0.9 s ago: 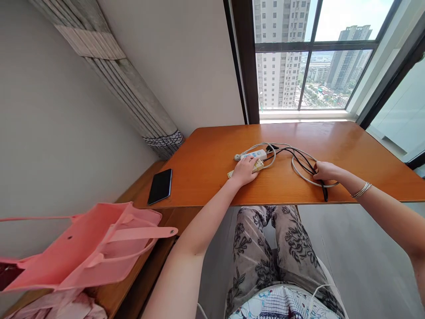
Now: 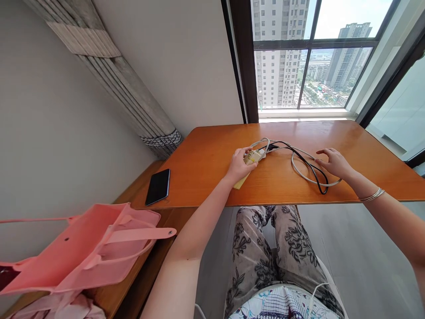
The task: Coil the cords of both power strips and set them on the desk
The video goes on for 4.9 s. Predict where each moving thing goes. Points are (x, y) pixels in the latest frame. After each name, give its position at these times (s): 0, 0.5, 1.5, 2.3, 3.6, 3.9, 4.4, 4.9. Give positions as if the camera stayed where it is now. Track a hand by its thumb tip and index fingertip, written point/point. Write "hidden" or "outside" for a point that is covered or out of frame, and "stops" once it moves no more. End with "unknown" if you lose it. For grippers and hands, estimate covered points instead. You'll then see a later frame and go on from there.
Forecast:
yellowed power strip with black cord: (248, 167) (254, 167) (267, 160) (289, 170) (264, 209) (262, 201) (259, 203) (273, 179)
left hand: (256, 163)/(252, 149) (261, 165)/(259, 151) (266, 165)/(276, 158) (257, 142)/(273, 152) (266, 149)/(273, 152) (256, 117)/(265, 123) (282, 142)/(279, 150) (266, 125)/(269, 135)
right hand: (315, 159)/(316, 153) (272, 160)/(268, 152) (269, 166)/(272, 154) (305, 175)/(303, 150) (287, 163)/(285, 163) (298, 156)/(295, 156) (350, 89)/(335, 98) (334, 105)/(329, 109)

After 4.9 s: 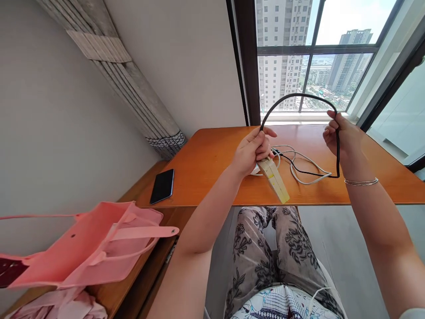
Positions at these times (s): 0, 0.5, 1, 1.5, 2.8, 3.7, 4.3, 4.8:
yellowed power strip with black cord: (274, 180) (269, 174) (271, 179) (273, 180) (266, 219) (264, 202) (259, 202) (254, 207)
left hand: (268, 128)/(271, 137) (272, 132)/(271, 141) (285, 144)/(285, 146) (281, 150)/(286, 158) (259, 137)/(264, 159) (245, 134)/(255, 152) (237, 134)/(246, 153) (230, 138)/(239, 158)
right hand: (333, 109)/(328, 113) (293, 170)/(286, 161) (281, 179)/(280, 179) (280, 151)/(281, 137) (300, 159)/(290, 157) (329, 95)/(320, 95) (312, 123)/(310, 126) (322, 189)/(307, 181)

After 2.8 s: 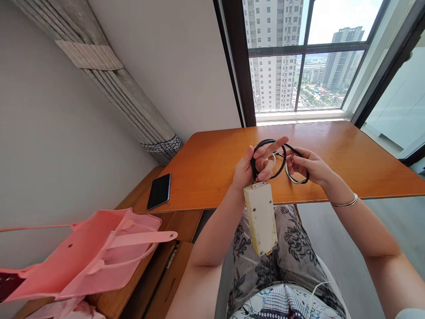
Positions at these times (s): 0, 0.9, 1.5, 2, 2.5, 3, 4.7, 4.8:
yellowed power strip with black cord: (261, 218) (259, 202) (255, 202) (248, 207) (251, 213) (254, 217) (259, 189) (263, 187)
left hand: (251, 137)/(257, 159) (237, 136)/(248, 153) (230, 136)/(239, 155) (223, 140)/(232, 159) (229, 148)/(233, 165) (234, 150)/(238, 167) (254, 151)/(251, 160) unknown
right hand: (292, 158)/(284, 156) (317, 93)/(310, 93) (303, 122)/(302, 125) (316, 186)/(302, 179) (311, 198)/(299, 183) (296, 189)/(291, 183) (278, 186)/(270, 167) (279, 186)/(270, 167)

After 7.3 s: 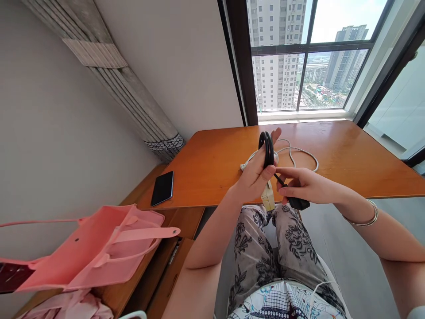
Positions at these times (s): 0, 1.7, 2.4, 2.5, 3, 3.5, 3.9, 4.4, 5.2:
yellowed power strip with black cord: (268, 196) (294, 189) (296, 167) (298, 167) (296, 172) (292, 175) (291, 175) (272, 166) (313, 131)
left hand: (281, 171)/(286, 167) (247, 145)/(250, 164) (271, 169)/(270, 175) (273, 174)/(272, 177) (268, 172)/(281, 179) (278, 173)/(277, 186) (289, 184)/(285, 174) (277, 170)/(274, 170) (275, 176)/(274, 171)
right hand: (277, 192)/(264, 174) (285, 194)/(284, 179) (298, 161)/(287, 163) (299, 161)/(289, 163) (293, 173)/(288, 175) (288, 173)/(285, 177) (282, 174)/(282, 175) (291, 169)/(281, 171) (329, 128)/(325, 136)

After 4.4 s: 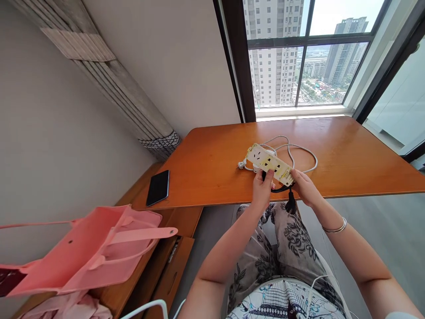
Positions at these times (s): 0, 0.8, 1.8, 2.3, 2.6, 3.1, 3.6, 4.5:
yellowed power strip with black cord: (270, 165) (311, 127) stops
left hand: (275, 168)/(272, 168) (274, 174)/(273, 169) (276, 180)/(277, 180) (277, 180)/(278, 181) (277, 180)/(278, 181) (276, 180)/(278, 181) (277, 180)/(278, 180) (260, 169)/(257, 155)
right hand: (290, 168)/(280, 170) (329, 125)/(324, 132) (329, 127)/(329, 126) (319, 141)/(319, 142) (325, 138)/(324, 140) (323, 140)/(323, 137) (313, 143)/(311, 145) (306, 173)/(308, 174)

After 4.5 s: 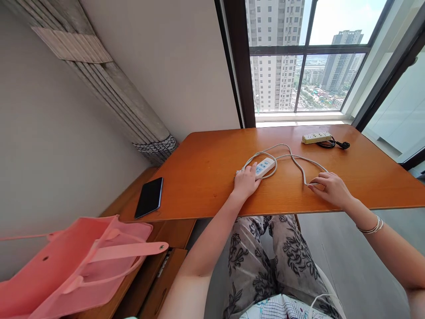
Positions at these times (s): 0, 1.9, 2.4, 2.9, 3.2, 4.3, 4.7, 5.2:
white power strip with grey cord: (264, 167) (266, 168) (265, 168) (264, 170) (261, 174) (263, 171) (263, 171) (257, 181)
left hand: (260, 178)/(257, 163) (238, 165)/(238, 177) unknown
right hand: (309, 184)/(310, 185) (242, 180)/(242, 179) (247, 176)/(248, 175) (248, 171)/(247, 171) (252, 166)/(251, 167) (284, 159)/(281, 152) (292, 158)/(295, 153) (294, 155)/(294, 155)

